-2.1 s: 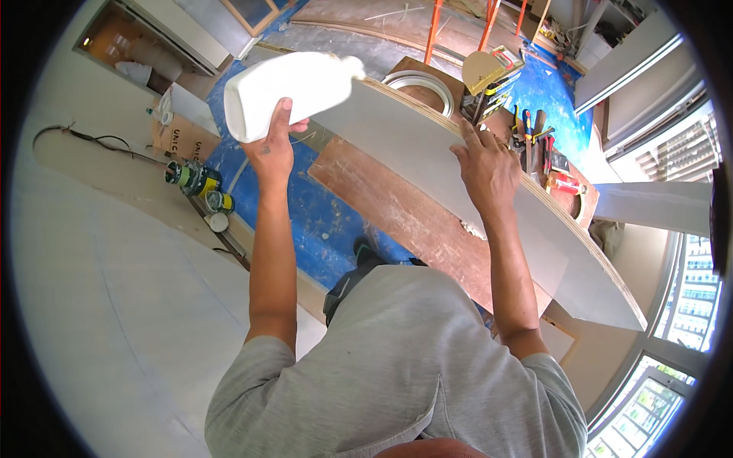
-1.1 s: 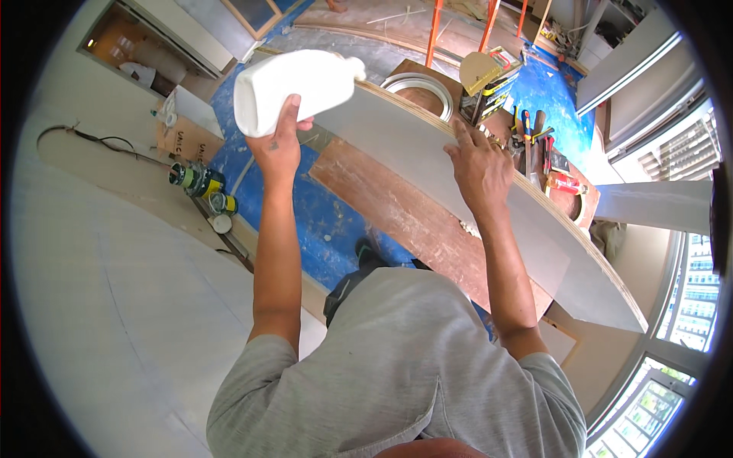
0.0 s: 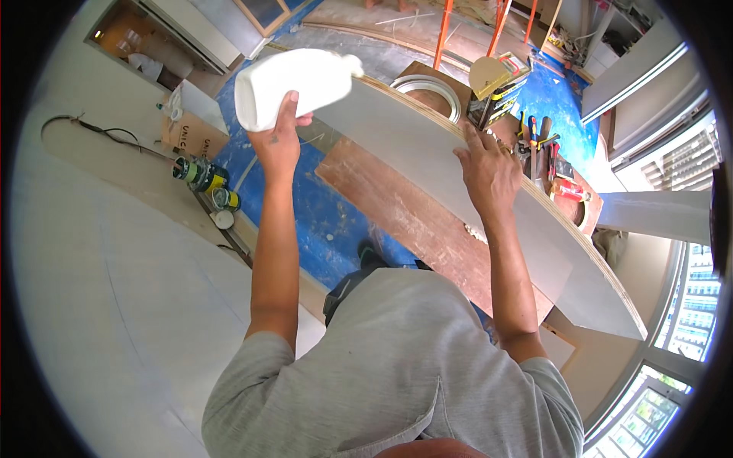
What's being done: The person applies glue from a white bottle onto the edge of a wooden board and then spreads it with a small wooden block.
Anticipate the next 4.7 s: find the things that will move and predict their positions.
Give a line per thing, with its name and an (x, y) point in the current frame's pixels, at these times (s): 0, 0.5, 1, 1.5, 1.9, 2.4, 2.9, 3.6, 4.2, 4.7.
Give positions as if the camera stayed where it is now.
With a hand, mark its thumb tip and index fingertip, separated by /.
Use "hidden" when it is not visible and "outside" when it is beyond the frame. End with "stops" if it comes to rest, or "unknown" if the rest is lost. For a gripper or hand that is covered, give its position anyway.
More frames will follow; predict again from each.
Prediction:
white glue bottle: (294, 86) (301, 91) (289, 93) (288, 94) (296, 102) (313, 108) (312, 107) (307, 111) (331, 126) (327, 122)
left hand: (293, 93)/(284, 82) (294, 96)/(283, 85) (287, 100)/(280, 91) (288, 102)/(277, 92) (297, 112)/(285, 99) (308, 114)/(297, 101) (316, 116)/(302, 101) (310, 122)/(306, 109) (329, 133)/(316, 118) (329, 132)/(312, 115)
right hand: (460, 152)/(469, 127) (459, 152)/(468, 128) (458, 152)/(469, 126) (458, 153)/(470, 126) (459, 152)/(470, 125) (461, 151)/(469, 125) (465, 156)/(472, 127) (517, 193)/(529, 168) (510, 194)/(521, 171) (507, 197)/(516, 169)

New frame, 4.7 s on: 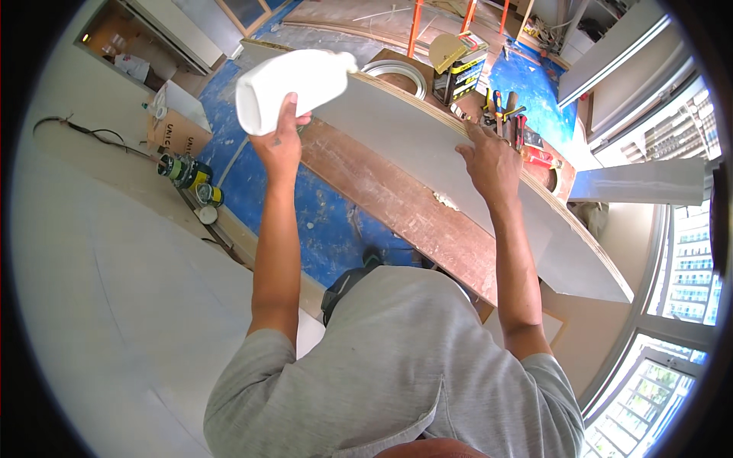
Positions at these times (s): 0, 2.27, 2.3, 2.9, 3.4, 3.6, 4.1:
white glue bottle: (292, 87) (301, 92) (306, 92) (318, 87) (300, 83) (304, 81) (299, 87)
left hand: (293, 94)/(280, 83) (296, 94)/(284, 83) (302, 95)/(288, 83) (315, 94)/(302, 82) (306, 91)/(290, 78) (304, 89)/(298, 81) (293, 93)/(287, 85)

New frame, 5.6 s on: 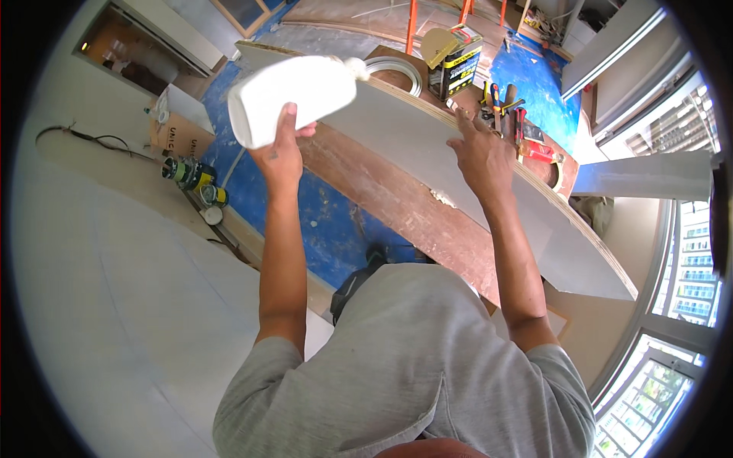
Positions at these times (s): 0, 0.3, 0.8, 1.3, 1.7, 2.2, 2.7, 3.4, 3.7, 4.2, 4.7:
white glue bottle: (293, 96) (297, 101) (289, 97) (309, 103) (313, 92) (321, 89) (318, 96) (314, 103) (323, 100) (319, 102) (322, 114)
left hand: (293, 103)/(286, 94) (295, 107)/(289, 96) (294, 106)/(286, 97) (307, 109)/(297, 97) (315, 100)/(301, 87) (320, 95)/(310, 85) (319, 103)/(306, 93) (324, 114)/(306, 99) (331, 111)/(313, 96) (323, 114)/(311, 101) (319, 119)/(309, 108)

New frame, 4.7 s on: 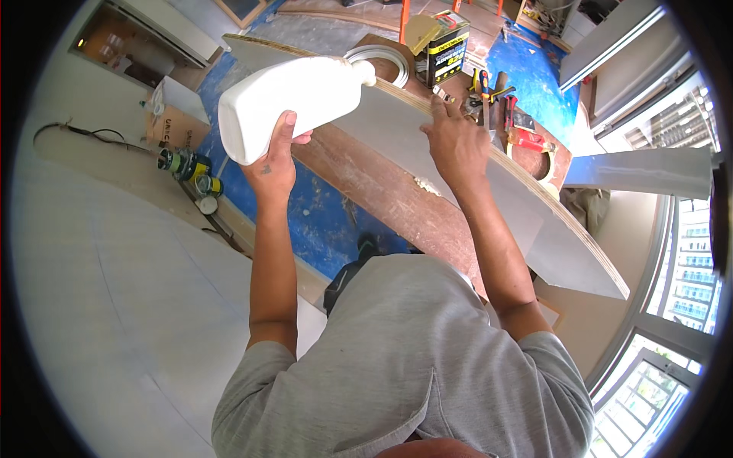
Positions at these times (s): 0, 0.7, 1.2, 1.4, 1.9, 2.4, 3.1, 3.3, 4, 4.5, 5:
white glue bottle: (290, 103) (292, 102) (269, 91) (286, 95) (251, 90) (258, 90) (250, 103) (257, 112) (251, 127) (262, 129) (335, 85)
left hand: (286, 108)/(278, 98) (290, 111)/(280, 100) (278, 102)/(267, 92) (282, 102)/(272, 92) (246, 96)/(232, 90) (257, 95)/(253, 91) (233, 116)/(242, 110) (241, 132)/(259, 119) (237, 147)/(251, 134) (245, 151)/(262, 137) (304, 106)/(334, 94)
right hand: (427, 129)/(439, 101) (427, 127)/(440, 99) (427, 126)/(440, 99) (428, 126)/(441, 99) (427, 128)/(441, 98) (398, 98)/(404, 76) (356, 64)/(354, 60) (355, 66)/(356, 63) (348, 67)/(354, 62) (463, 82)/(454, 86) (493, 103)/(482, 99)

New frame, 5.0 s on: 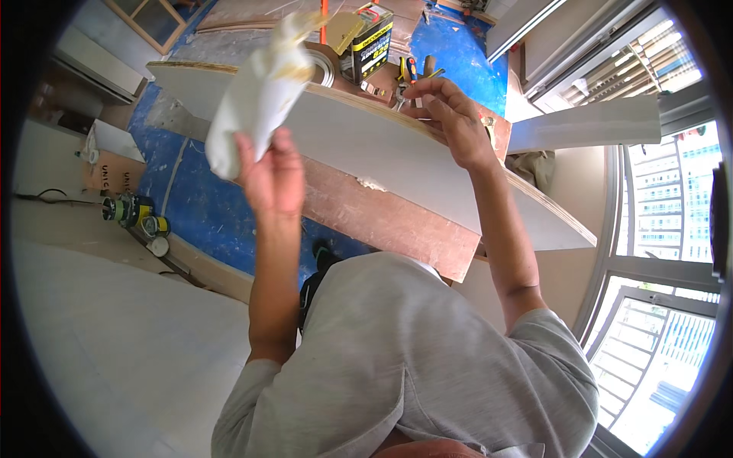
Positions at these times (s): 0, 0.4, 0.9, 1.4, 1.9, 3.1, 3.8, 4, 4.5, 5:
white glue bottle: (261, 103) (366, 37) (364, 20) (370, 23) (381, 52) (190, 138) (210, 137) (232, 141) (245, 146) (235, 145)
left hand: (233, 132)/(262, 112) (334, 57)/(374, 50) (319, 35)/(367, 42) (325, 36)/(368, 45) (343, 65)/(379, 56) (189, 146)/(184, 138) (213, 146)/(204, 132) (229, 150)/(219, 133) (250, 155)/(233, 135) (253, 156)/(232, 140)
right hand: (429, 94)/(417, 90) (445, 95)/(444, 86) (490, 279)/(490, 273) (475, 285)/(479, 278) (565, 259)/(562, 254) (515, 219)/(526, 193) stops

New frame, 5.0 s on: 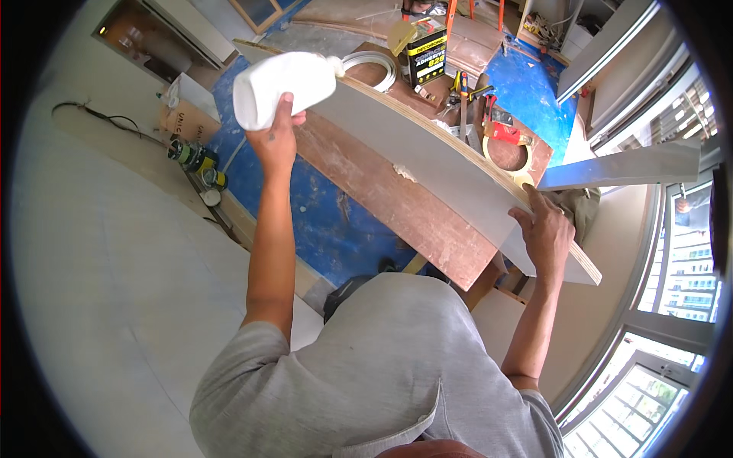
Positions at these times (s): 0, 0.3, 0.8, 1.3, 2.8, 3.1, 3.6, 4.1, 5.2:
white glue bottle: (285, 87) (297, 89) (295, 96) (302, 100) (326, 109) (326, 102) (341, 104) (327, 98) (319, 106)
left hand: (295, 96)/(285, 86) (300, 98)/(290, 87) (294, 102)/(285, 92) (297, 105)/(288, 94) (327, 115)/(316, 100) (332, 112)/(316, 97) (338, 109)/(325, 95) (328, 106)/(319, 94) (326, 115)/(313, 101)

